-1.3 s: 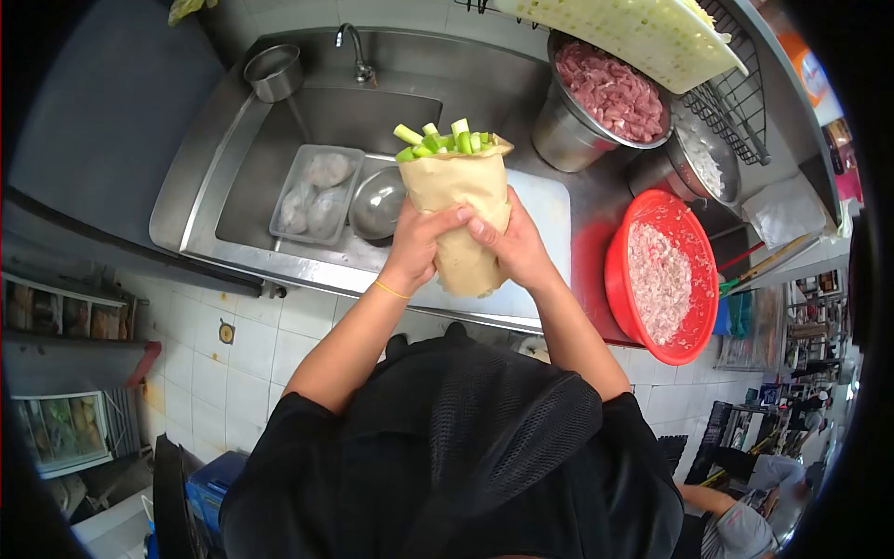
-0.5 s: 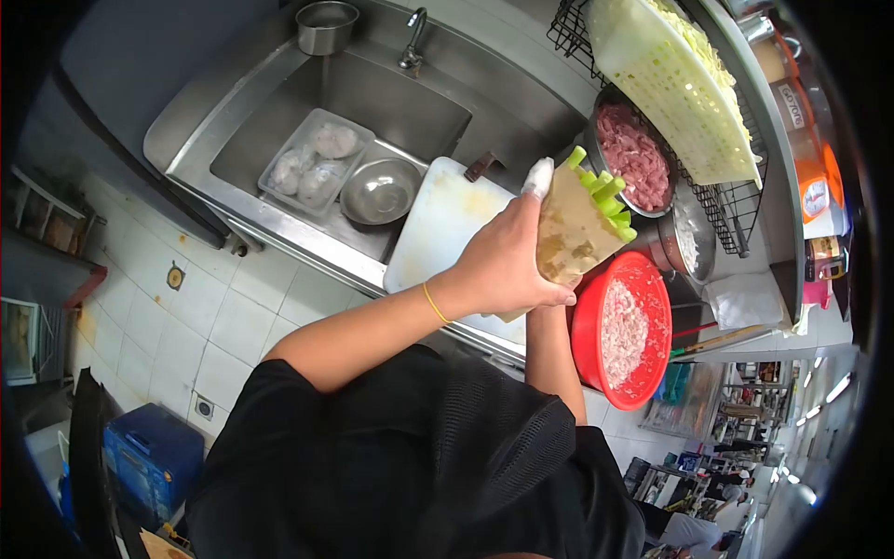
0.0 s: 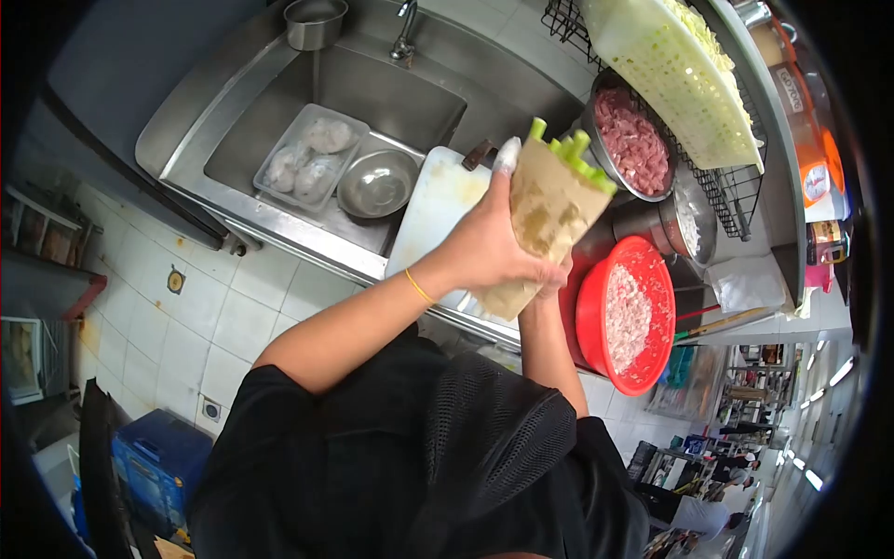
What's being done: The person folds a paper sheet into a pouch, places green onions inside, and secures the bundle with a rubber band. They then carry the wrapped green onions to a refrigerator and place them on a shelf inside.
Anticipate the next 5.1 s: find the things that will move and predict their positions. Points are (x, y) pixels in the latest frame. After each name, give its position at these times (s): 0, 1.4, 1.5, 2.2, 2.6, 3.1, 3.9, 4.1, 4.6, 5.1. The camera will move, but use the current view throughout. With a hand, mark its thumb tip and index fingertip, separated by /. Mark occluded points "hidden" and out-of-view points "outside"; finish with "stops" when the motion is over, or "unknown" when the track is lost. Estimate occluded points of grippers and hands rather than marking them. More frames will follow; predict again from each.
green onion bundle wrapped in brown paper: (549, 217) (193, 384) (186, 381) (212, 346) (205, 327) (200, 320) stops
yellow rubber band: (419, 286) (219, 433) (213, 437) (219, 381) (223, 358) (221, 350) stops
left hand: (560, 274)/(513, 147) (173, 398)/(177, 374) (170, 391)/(179, 371) (203, 364)/(210, 331) (191, 340)/(197, 319) (192, 326)/(192, 313) (194, 327)/(189, 315) (194, 327)/(191, 315) (196, 322)/(190, 313) (198, 320)/(191, 312)

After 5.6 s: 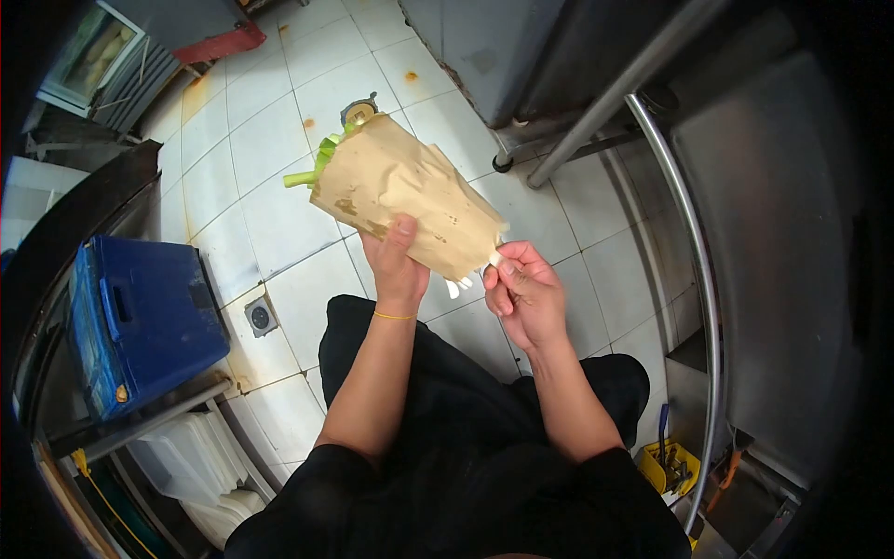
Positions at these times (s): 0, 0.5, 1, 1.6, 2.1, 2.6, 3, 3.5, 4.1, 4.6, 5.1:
green onion bundle wrapped in brown paper: (407, 197) (406, 196) (408, 196) (404, 198) (414, 202) (519, 291) (498, 251) (423, 194) (427, 196) (458, 217) (464, 221)
yellow rubber band: (395, 316) (396, 314) (394, 317) (393, 317) (397, 320) (428, 351) (427, 331) (412, 302) (417, 316) (465, 271) (468, 257)
single green onion stalk: (494, 259) (496, 258) (511, 269) (495, 267) hidden hidden hidden hidden hidden hidden hidden
left hand: (396, 211)/(387, 173) (402, 211)/(383, 173) (419, 216)/(387, 173) (405, 212)/(381, 172) (418, 219)/(394, 177) (507, 292)/(532, 248) (481, 236)/(512, 225) (414, 187)/(409, 168) (416, 187)/(409, 170) (448, 199)/(459, 191) (456, 207)/(467, 199)
right hand: (506, 253)/(500, 248) (508, 256)/(501, 250) (499, 255)/(499, 249) (500, 268)/(495, 257) (493, 264)/(502, 263) (505, 209)/(515, 154) (572, 153)/(561, 125) (431, 310)/(435, 299) (448, 333)/(457, 330) (536, 253)/(536, 259) (529, 258)/(529, 264)

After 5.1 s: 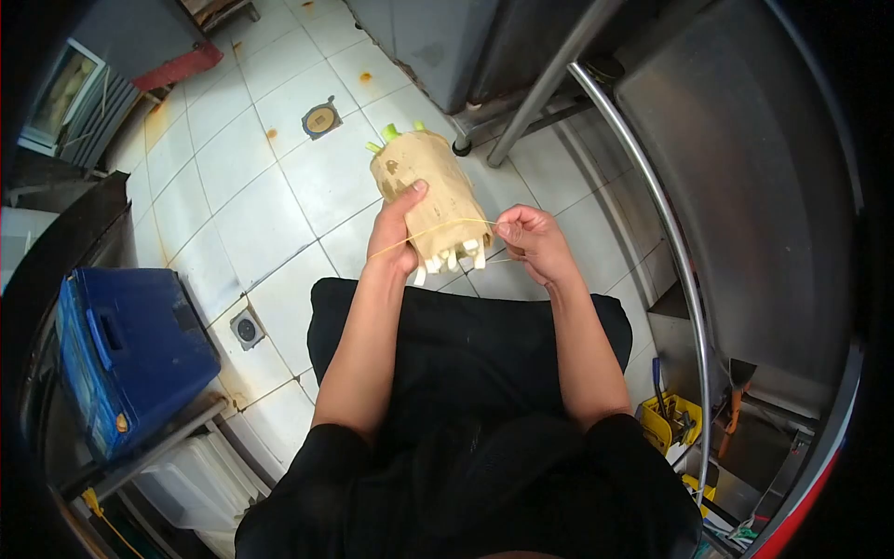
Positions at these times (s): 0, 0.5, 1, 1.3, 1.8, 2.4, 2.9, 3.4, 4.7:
green onion bundle wrapped in brown paper: (432, 196) (443, 206) (449, 210) (478, 229) (492, 241) (492, 235) (513, 219) (503, 224) (451, 200)
yellow rubber band: (440, 226) (444, 225) (444, 222) (476, 226) (504, 208) (468, 233) (479, 215) (500, 224) (516, 194)
left hand: (423, 182)/(431, 176) (428, 180)/(441, 180) (425, 179)/(445, 180) (476, 208)/(473, 195) (480, 232)/(492, 212) (489, 248)/(475, 197) (472, 231)/(464, 223) (440, 239)/(438, 227) (445, 215)/(453, 191)
right hand: (497, 219)/(498, 225) (498, 225)/(495, 227) (502, 228)/(506, 217) (541, 187)/(542, 185) (584, 194)/(588, 191) (507, 241)/(493, 209) (537, 225)/(515, 193) (529, 224)/(507, 198) (590, 229)/(592, 199)

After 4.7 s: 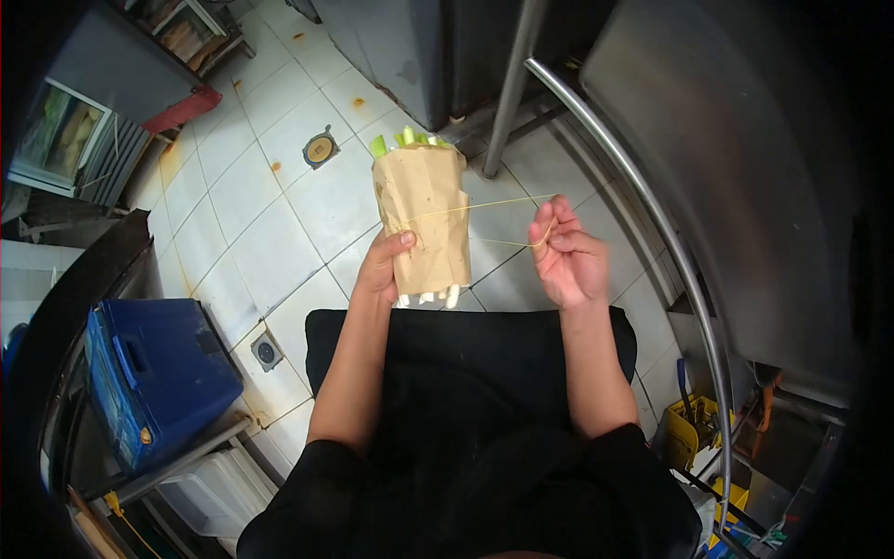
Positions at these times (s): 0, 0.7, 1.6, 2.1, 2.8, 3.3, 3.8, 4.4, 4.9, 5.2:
green onion bundle wrapped in brown paper: (422, 219) (450, 257) (452, 246) (428, 221) (417, 213) (419, 208) (417, 213) (449, 244) (475, 242) (441, 232)
yellow rubber band: (472, 207) (473, 247) (480, 281) (450, 274) (444, 244) (445, 249) (443, 259) (458, 282) (481, 266) (391, 278)
left hand: (412, 236)/(428, 209) (424, 267)/(458, 240) (457, 263)/(463, 226) (457, 240)/(426, 217) (451, 242)/(412, 200) (450, 247)/(409, 196) (445, 248)/(402, 198) (453, 290)/(439, 213) (457, 261)/(430, 213) (445, 259)/(395, 207)
right hand: (557, 233)/(555, 200) (526, 260)/(553, 260) (493, 333)/(474, 282) (449, 287)/(467, 257) (470, 269)/(468, 231) (476, 250)/(489, 237) (498, 275)/(499, 253) (530, 209)/(524, 214) (497, 243)/(485, 213) (443, 250)/(466, 202)

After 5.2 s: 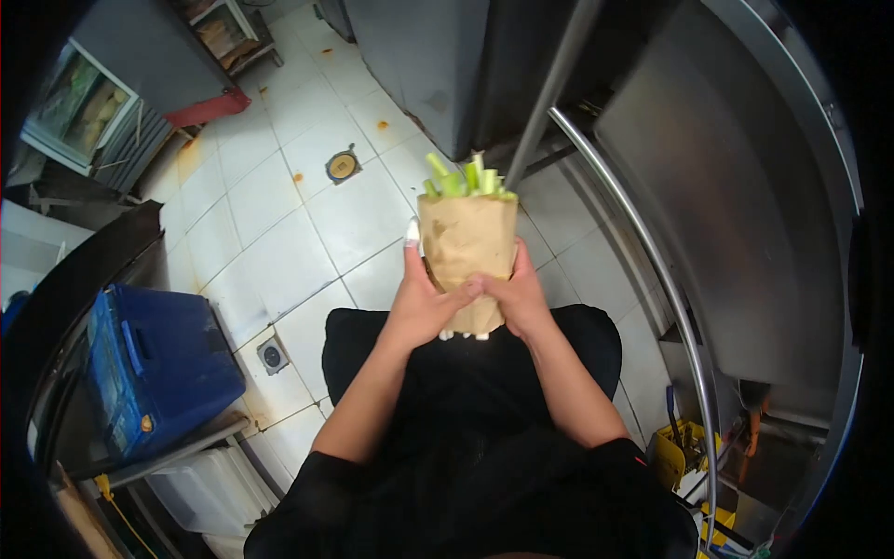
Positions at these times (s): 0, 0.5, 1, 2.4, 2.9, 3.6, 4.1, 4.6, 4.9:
green onion bundle wrapped in brown paper: (468, 254) (52, 210) hidden hidden (74, 72) (90, 75) (101, 78) hidden hidden
yellow rubber band: (437, 288) (46, 286) hidden hidden hidden hidden hidden hidden hidden

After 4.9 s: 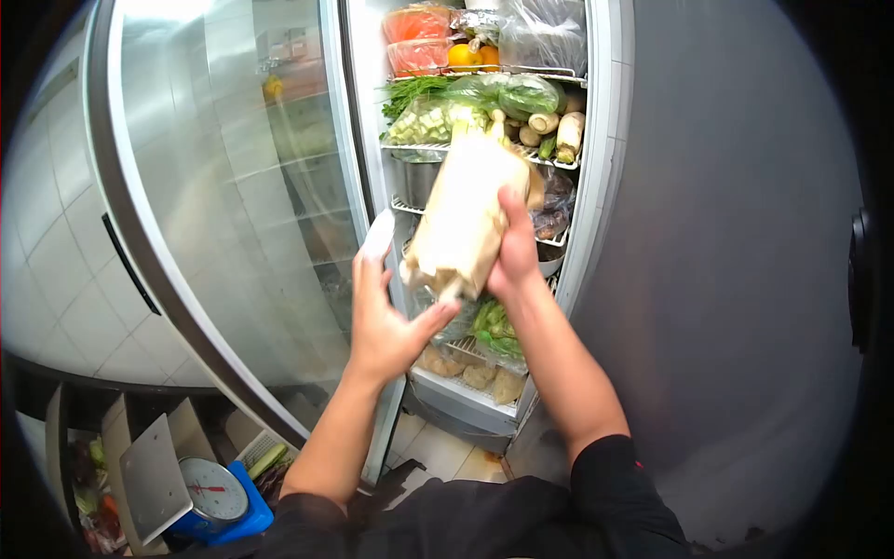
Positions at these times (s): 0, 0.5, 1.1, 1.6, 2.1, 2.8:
green onion bundle wrapped in brown paper: (468, 210) (397, 11) outside outside outside hidden
left hand: (453, 299)/(380, 225) (395, 7)/(393, 8) outside outside outside (435, 175)/(427, 174)
right hand: (504, 184)/(468, 177) outside outside outside outside (372, 64)/(380, 44)

